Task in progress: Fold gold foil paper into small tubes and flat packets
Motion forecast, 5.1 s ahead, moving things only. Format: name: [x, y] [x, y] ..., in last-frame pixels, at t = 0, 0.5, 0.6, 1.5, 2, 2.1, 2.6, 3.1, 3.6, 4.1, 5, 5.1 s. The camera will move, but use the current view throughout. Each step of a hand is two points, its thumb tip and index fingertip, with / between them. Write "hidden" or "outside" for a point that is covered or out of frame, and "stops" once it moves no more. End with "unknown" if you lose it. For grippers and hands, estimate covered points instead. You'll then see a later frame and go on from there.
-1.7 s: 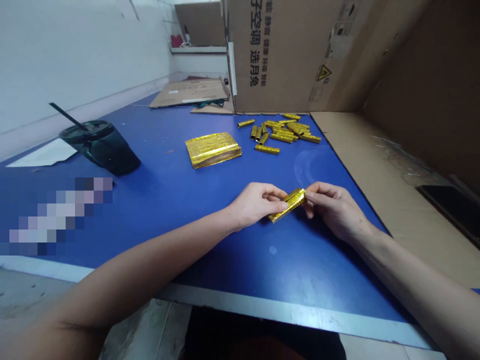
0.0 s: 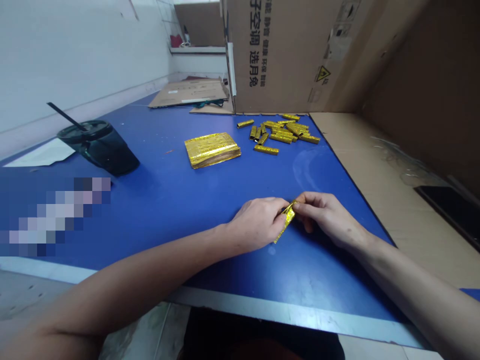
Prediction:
gold foil paper tube: [285, 221] [292, 216] [293, 216] [296, 215] [294, 211] [293, 210] [293, 210] [290, 205] [285, 197] stops
left hand: [284, 217]/[292, 214] [283, 220]/[300, 214] [285, 220]/[301, 216] [288, 224]/[307, 202] [285, 221]/[304, 200] [285, 221]/[302, 198] [283, 224]/[300, 199] [285, 218]/[303, 196] [282, 210]/[291, 186] [284, 205]/[298, 189] [284, 205]/[291, 204] [284, 206]/[292, 202]
right hand: [291, 206]/[297, 213] [299, 198]/[306, 207] [300, 198]/[307, 206] [305, 199]/[311, 207] [299, 196]/[304, 204] [298, 195]/[303, 202] [298, 198]/[301, 200] [301, 194]/[308, 186] [288, 214]/[283, 195] [291, 208]/[286, 203] stops

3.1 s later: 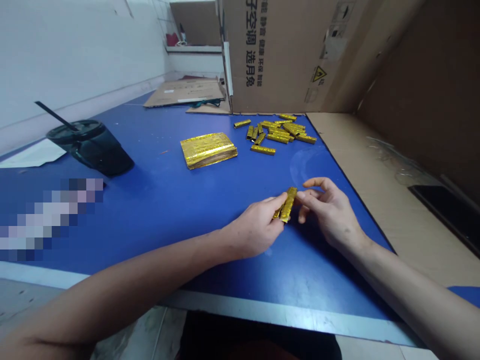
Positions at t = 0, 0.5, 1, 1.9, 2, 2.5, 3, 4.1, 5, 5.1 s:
gold foil paper tube: [287, 205] [281, 198] [283, 198] [280, 198] [280, 198] [282, 198] [281, 205] [292, 189] [284, 195] [282, 197]
left hand: [281, 218]/[299, 196] [278, 210]/[288, 187] [280, 205]/[294, 190] [280, 206]/[288, 204] [280, 206]/[289, 202] [279, 207]/[288, 198] [281, 209]/[291, 202] [269, 193]/[285, 188] [285, 195]/[285, 189] [284, 197]/[285, 188]
right hand: [297, 194]/[304, 187] [285, 215]/[280, 196] [288, 209]/[283, 204] [289, 206]/[282, 206] [289, 207]/[281, 206] [291, 210]/[285, 208] [292, 209]/[283, 209] [312, 185]/[305, 175] [301, 197]/[303, 189] [302, 197]/[300, 188]

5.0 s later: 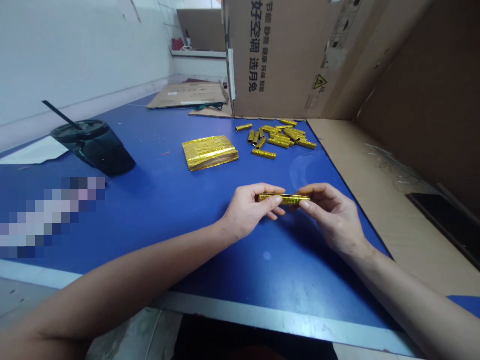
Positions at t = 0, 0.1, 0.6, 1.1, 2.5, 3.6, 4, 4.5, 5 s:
gold foil paper tube: [284, 200] [282, 201] [280, 205] [284, 210] [284, 202] [291, 204] [286, 191] [287, 193] [283, 198]
left hand: [285, 199]/[285, 193] [285, 202]/[285, 193] [284, 204]/[284, 202] [285, 208]/[283, 205] [278, 198]/[270, 192] [273, 195]/[274, 198] [267, 187]/[266, 191] [270, 192]/[267, 194] [282, 201]/[281, 191]
right hand: [301, 202]/[303, 194] [302, 202]/[300, 193] [296, 205]/[292, 201] [291, 208]/[287, 210] [296, 207]/[295, 205] [292, 210]/[289, 192] [308, 189]/[311, 190] [305, 193]/[306, 197] [301, 195]/[302, 202]

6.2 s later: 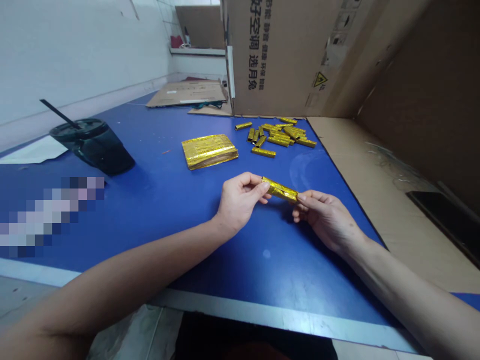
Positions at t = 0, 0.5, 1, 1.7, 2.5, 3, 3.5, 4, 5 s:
gold foil paper tube: [281, 190] [280, 200] [280, 206] [280, 213] [279, 199] [280, 202] [280, 202] [287, 194] [285, 190]
left hand: [271, 183]/[267, 186] [277, 194]/[269, 199] [284, 202]/[280, 201] [283, 203]/[278, 208] [271, 185]/[270, 193] [278, 198]/[275, 197] [277, 197]/[274, 197] [269, 188]/[264, 190] [266, 185]/[265, 190]
right hand: [297, 195]/[300, 203] [290, 207]/[284, 198] [289, 208]/[281, 202] [286, 210]/[281, 214] [297, 197]/[293, 203] [294, 201]/[289, 201] [293, 200]/[289, 201] [296, 201]/[297, 192] [301, 197]/[299, 196]

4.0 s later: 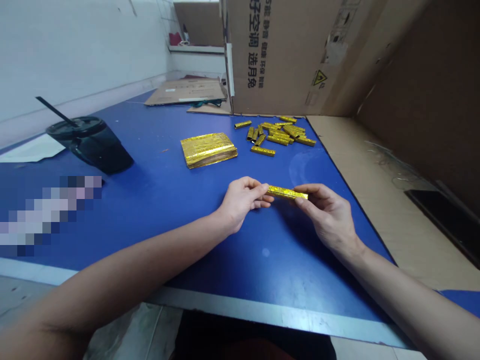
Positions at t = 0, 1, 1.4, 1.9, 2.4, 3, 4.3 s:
left hand: [268, 187]/[263, 188] [265, 184]/[264, 189] [267, 187]/[264, 190] [267, 185]/[263, 190] [264, 182]/[262, 187] [265, 185]/[263, 190] [274, 195]/[272, 189]
right hand: [295, 199]/[296, 191] [301, 195]/[299, 195] [302, 190]/[299, 188] [299, 191]/[298, 190] [298, 194]/[301, 191] [300, 191]/[300, 194] [290, 201]/[289, 194]

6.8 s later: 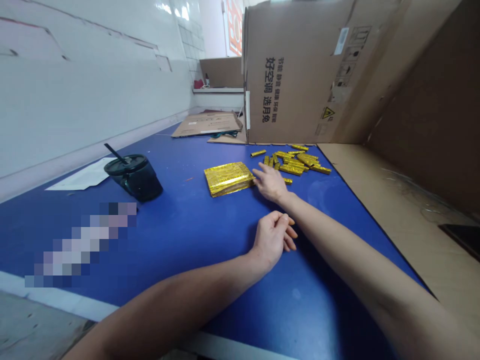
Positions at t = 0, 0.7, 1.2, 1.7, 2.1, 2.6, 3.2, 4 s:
gold foil sheet with tan backing: [229, 177] [233, 176] [289, 188] [320, 241] [303, 230] [306, 230] [304, 220] [308, 232]
left hand: [287, 215]/[291, 224] [292, 218]/[294, 225] [320, 256]/[320, 265] [354, 324]/[341, 254] [341, 315]/[325, 253] [317, 269]/[315, 242] [305, 262]/[302, 228] [284, 230]/[286, 233]
right hand: [256, 180]/[253, 172] [263, 184]/[260, 184] [322, 195]/[327, 204] [343, 219]/[350, 226] [310, 243]/[298, 220] [318, 277]/[295, 231] [324, 247]/[306, 235] [327, 234]/[322, 239]

